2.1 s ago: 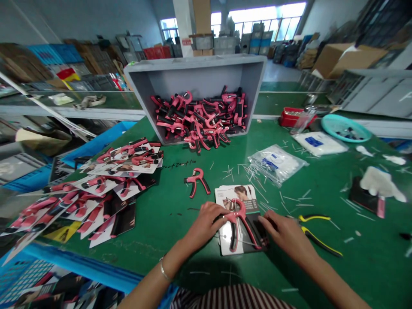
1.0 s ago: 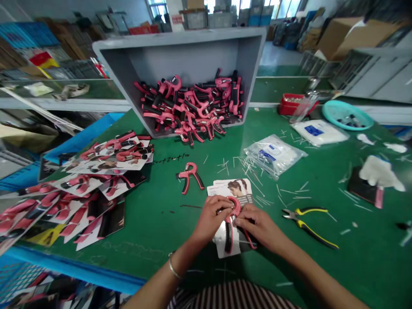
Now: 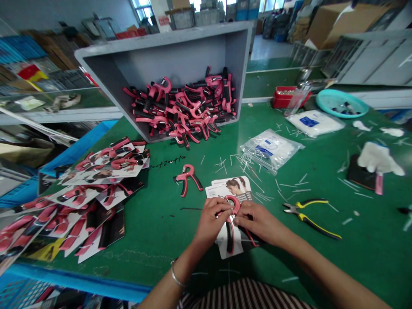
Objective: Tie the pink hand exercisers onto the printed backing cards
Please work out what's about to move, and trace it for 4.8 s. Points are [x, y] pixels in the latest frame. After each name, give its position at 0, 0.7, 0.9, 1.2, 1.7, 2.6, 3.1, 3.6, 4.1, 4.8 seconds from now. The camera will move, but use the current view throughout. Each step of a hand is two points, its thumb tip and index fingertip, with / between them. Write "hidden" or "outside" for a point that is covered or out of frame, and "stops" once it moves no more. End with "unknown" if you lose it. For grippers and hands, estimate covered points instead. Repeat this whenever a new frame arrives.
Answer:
pink and black hand exerciser: [232, 215] [227, 214] [227, 214] [227, 218] [225, 215] [226, 216] [225, 215] [225, 212] [215, 218] [223, 218]
printed backing card: [232, 221] [228, 218] [229, 219] [229, 222] [227, 219] [228, 219] [227, 219] [227, 217] [217, 222] [219, 218]
yellow and black cutting pliers: [303, 213] [303, 213] [303, 213] [303, 213] [303, 213] [303, 213] [303, 213] [303, 213] [302, 212] [254, 250]
left hand: [231, 211]/[235, 210] [237, 238]/[240, 240] [239, 243]/[240, 242] [224, 248]/[218, 243] [219, 237]/[223, 230] [221, 237]/[222, 238] [220, 239]/[223, 244] [219, 241]/[217, 228] [195, 223]/[199, 219] [214, 228]/[212, 215]
right hand: [234, 217]/[242, 227] [234, 214]/[232, 212] [235, 214]/[233, 215] [235, 248]/[233, 248] [228, 234]/[229, 234] [231, 234]/[234, 239] [224, 239]/[227, 236] [221, 237]/[222, 241] [307, 224]/[304, 199] [268, 266]/[254, 260]

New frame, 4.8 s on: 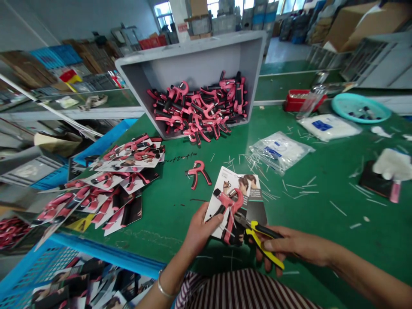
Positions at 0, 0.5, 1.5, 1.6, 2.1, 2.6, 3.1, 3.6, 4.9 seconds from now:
pink and black hand exerciser: [230, 206] [234, 210] [226, 189] [225, 190] [229, 195] [167, 180] stops
printed backing card: [227, 206] [232, 210] [232, 191] [230, 191] [230, 198] [161, 184] stops
printed backing card: [255, 202] [255, 202] [255, 202] [255, 202] [255, 202] [255, 202] [246, 199] [244, 196] [210, 204]
yellow and black cutting pliers: [256, 233] [254, 229] [230, 244] [230, 245] [229, 250] [301, 209] [304, 209] stops
white zip tie: hidden hidden hidden hidden hidden hidden [277, 170] [250, 212] [235, 207]
left hand: [221, 214]/[220, 204] [224, 217]/[223, 208] [213, 203]/[216, 193] [213, 203]/[216, 193] [218, 204]/[219, 200] [199, 186]/[199, 182] [228, 202]/[232, 190] [243, 220]/[249, 217] [215, 210]/[210, 210]
right hand: [268, 247]/[256, 245] [258, 239]/[254, 242] [247, 260]/[221, 264] [247, 260]/[223, 266] [235, 268]/[228, 260] [295, 214]/[296, 199] [278, 178]/[277, 179] [256, 210]/[256, 214] [229, 206]/[224, 205]

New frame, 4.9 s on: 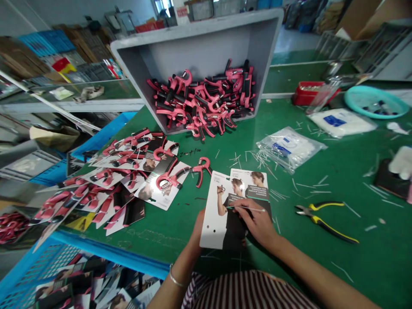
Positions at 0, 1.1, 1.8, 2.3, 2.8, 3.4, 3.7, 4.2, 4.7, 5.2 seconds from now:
printed backing card: [225, 210] [235, 221] [235, 220] [236, 212] [267, 211] [252, 191] [265, 251] [245, 282] [264, 279] [265, 242]
white zip tie: [245, 209] [231, 211] [231, 210] [228, 208] hidden hidden hidden hidden hidden hidden
white zip tie: hidden hidden hidden hidden hidden [288, 151] [272, 183] [256, 203] [244, 209] [242, 208]
left hand: [223, 212]/[218, 211] [217, 220]/[222, 221] [217, 226]/[217, 232] [210, 212]/[210, 202] [237, 208]/[236, 199] [217, 200]/[214, 193] [222, 207]/[222, 202] [224, 207]/[228, 205] [235, 206]/[239, 201] [233, 214]/[234, 214]
right hand: [239, 208]/[233, 206] [236, 211]/[229, 213] [235, 211]/[228, 211] [231, 212]/[229, 215] [282, 169]/[276, 170] [287, 150]/[284, 152] [273, 178]/[270, 177] [262, 206]/[261, 208] [249, 207]/[249, 208] [247, 212]/[247, 213]

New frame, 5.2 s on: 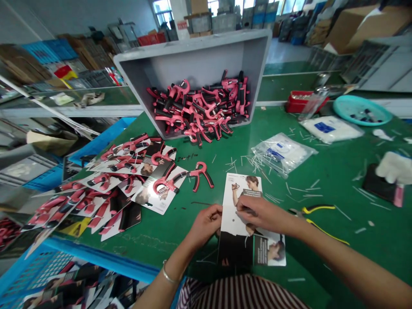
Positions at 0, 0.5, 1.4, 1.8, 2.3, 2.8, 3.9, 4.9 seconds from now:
pink and black hand exerciser: [200, 173] [200, 173] [200, 173] [200, 173] [200, 173] [200, 173] [204, 155] [235, 208]
printed backing card: [251, 239] [252, 244] [246, 249] [253, 261] [252, 273] [253, 278] [237, 218] [236, 216]
white zip tie: [236, 211] [240, 211] [233, 217] [230, 225] [231, 236] [234, 248] hidden hidden
left hand: [228, 218]/[229, 217] [220, 253]/[228, 252] [226, 228]/[233, 229] [226, 237]/[230, 240] [230, 248]/[236, 247] [219, 247]/[225, 244] [218, 221]/[211, 222] [237, 197]/[240, 194]
right hand: [241, 215]/[242, 216] [241, 214]/[242, 213] [238, 215]/[235, 216] [234, 242]/[233, 232] [237, 244]/[235, 242] [238, 263]/[237, 256] [210, 162]/[212, 163] [238, 209]/[236, 211]

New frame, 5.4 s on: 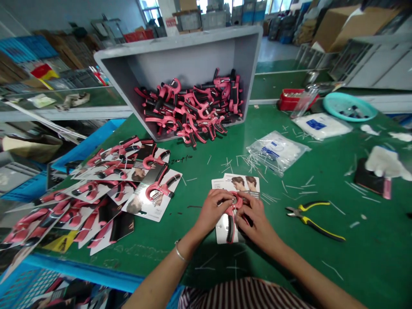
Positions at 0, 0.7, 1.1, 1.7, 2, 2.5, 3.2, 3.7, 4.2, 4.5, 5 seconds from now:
left hand: [234, 202]/[237, 201] [234, 203]/[237, 203] [233, 204]/[236, 203] [232, 204]/[235, 203] [231, 204]/[235, 202] [231, 200]/[232, 201] [239, 244]/[222, 226] [215, 237]/[222, 235] [224, 234]/[227, 233] stops
right hand: [238, 215]/[238, 218] [235, 212]/[236, 217] [235, 212]/[235, 217] [234, 212]/[235, 217] [234, 212]/[235, 217] [235, 206]/[233, 206] [244, 223]/[240, 223] [231, 235]/[230, 238] [234, 233]/[235, 235] [239, 230]/[242, 236] [237, 230]/[241, 235]

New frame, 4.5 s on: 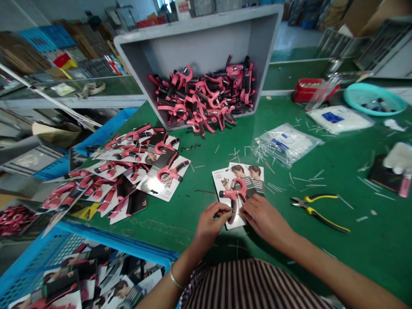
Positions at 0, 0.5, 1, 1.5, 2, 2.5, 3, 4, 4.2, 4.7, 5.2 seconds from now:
pink and black hand exerciser: [236, 194] [236, 195] [235, 195] [236, 195] [234, 190] [230, 194] [237, 198] [227, 177] [230, 180] [231, 182] hidden
printed backing card: [236, 197] [236, 198] [235, 198] [235, 198] [233, 194] [229, 199] [234, 197] [229, 179] [232, 181] [230, 183] hidden
yellow and black cutting pliers: [312, 206] [312, 206] [312, 206] [312, 206] [312, 206] [313, 205] [263, 229] [246, 234] [243, 230] [246, 242] [311, 192]
left hand: [230, 214]/[232, 213] [230, 214]/[232, 213] [231, 214]/[232, 214] [231, 213]/[233, 210] [226, 215]/[226, 207] [219, 201]/[222, 199] [230, 210]/[225, 194] [222, 191]/[219, 182] [225, 193]/[223, 183] [220, 190]/[216, 184] unknown
right hand: [243, 212]/[246, 217] [241, 212]/[244, 217] [239, 213]/[242, 217] [235, 215]/[234, 215] [232, 215]/[232, 219] [320, 215]/[317, 199] [279, 246]/[261, 240] [262, 255]/[235, 246] [257, 251]/[232, 246] [249, 262]/[239, 256] [297, 188]/[293, 181]

